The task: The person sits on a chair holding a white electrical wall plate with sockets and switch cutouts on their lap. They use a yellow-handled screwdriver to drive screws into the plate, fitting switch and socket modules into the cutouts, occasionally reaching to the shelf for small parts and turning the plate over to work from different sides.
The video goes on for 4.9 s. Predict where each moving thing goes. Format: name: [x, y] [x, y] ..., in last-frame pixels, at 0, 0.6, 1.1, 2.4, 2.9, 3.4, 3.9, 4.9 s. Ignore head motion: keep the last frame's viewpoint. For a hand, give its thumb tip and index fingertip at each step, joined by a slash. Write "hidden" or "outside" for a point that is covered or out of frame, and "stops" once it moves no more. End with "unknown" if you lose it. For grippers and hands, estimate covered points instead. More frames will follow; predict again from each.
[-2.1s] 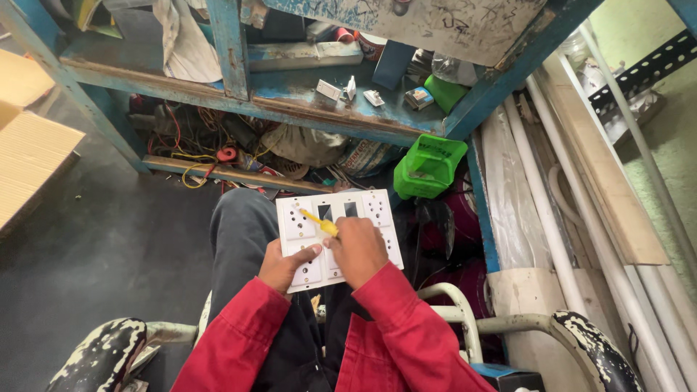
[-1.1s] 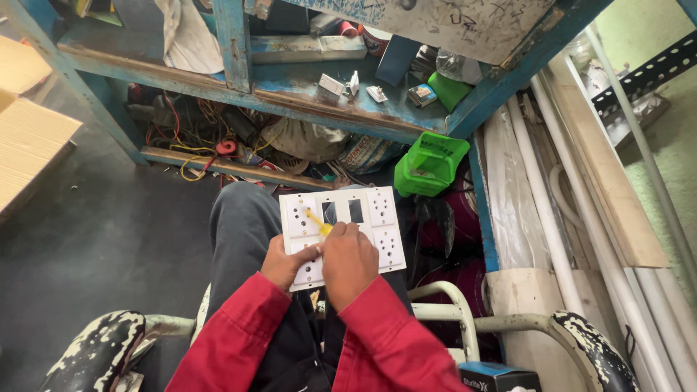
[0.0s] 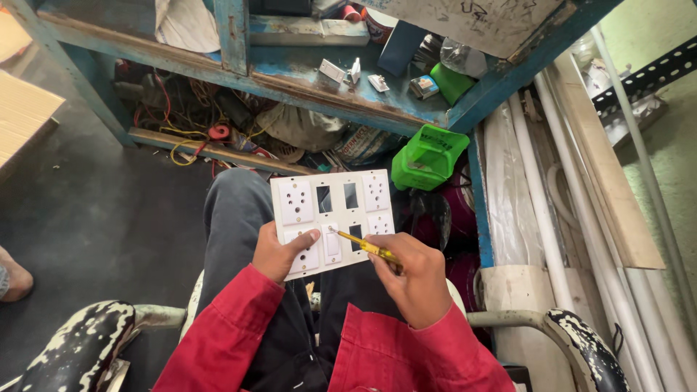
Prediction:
white electrical wall plate with sockets: [333, 223] [330, 222] [331, 221] [398, 187] [387, 226] [345, 201] [341, 221] [345, 220]
yellow-handled screwdriver: [368, 247] [346, 232] [347, 233] [483, 191] [464, 228] [432, 191] [380, 262] [373, 253]
left hand: [315, 234]/[314, 224] [313, 232]/[312, 220] [314, 231]/[313, 219] [303, 72]/[312, 51] [304, 42]/[303, 20] [272, 176]/[332, 161] [314, 230]/[330, 208] [320, 235]/[334, 208]
right hand: [372, 255]/[370, 238] [342, 246]/[360, 226] [352, 242]/[355, 234] [448, 197]/[459, 196] [427, 229]/[443, 228] [395, 201]/[404, 195] [378, 265]/[383, 242] [369, 256]/[373, 246]

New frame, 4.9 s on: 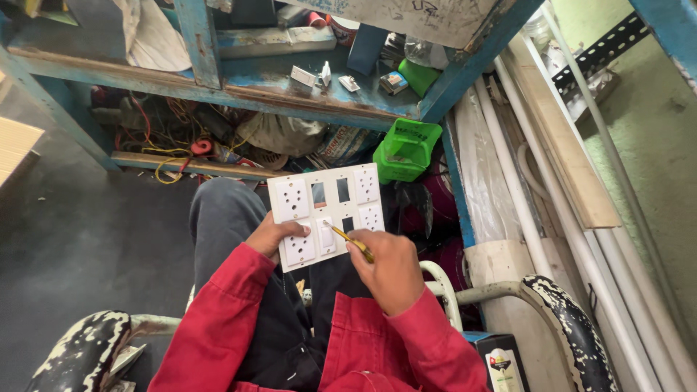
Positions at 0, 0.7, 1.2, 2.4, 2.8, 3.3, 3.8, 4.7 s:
yellow-handled screwdriver: [353, 242] [348, 231] [345, 227] [362, 232] [361, 233] [362, 233] [360, 233] [352, 225]
right hand: [350, 245]/[352, 235] [351, 239]/[348, 227] [343, 236]/[348, 229] [361, 235]/[359, 223] [361, 233]/[360, 222] [363, 236]/[362, 223] [362, 232]/[362, 224] [354, 235]/[358, 230]

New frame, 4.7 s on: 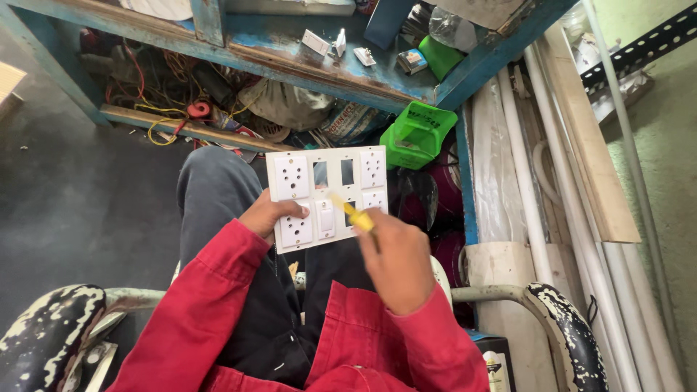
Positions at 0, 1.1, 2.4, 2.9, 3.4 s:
white electrical wall plate with sockets: [330, 198] [334, 201] [305, 169] [290, 162] [311, 178]
yellow-handled screwdriver: [356, 216] [338, 207] [335, 19] [332, 164] [344, 210]
left hand: [304, 214]/[320, 189] [302, 213]/[312, 191] [276, 182]/[287, 166] [266, 177]/[273, 157] [283, 188]/[289, 170]
right hand: [357, 228]/[362, 222] [324, 210]/[339, 207] [325, 23]/[332, 21] [315, 176]/[317, 158] [331, 216]/[333, 203]

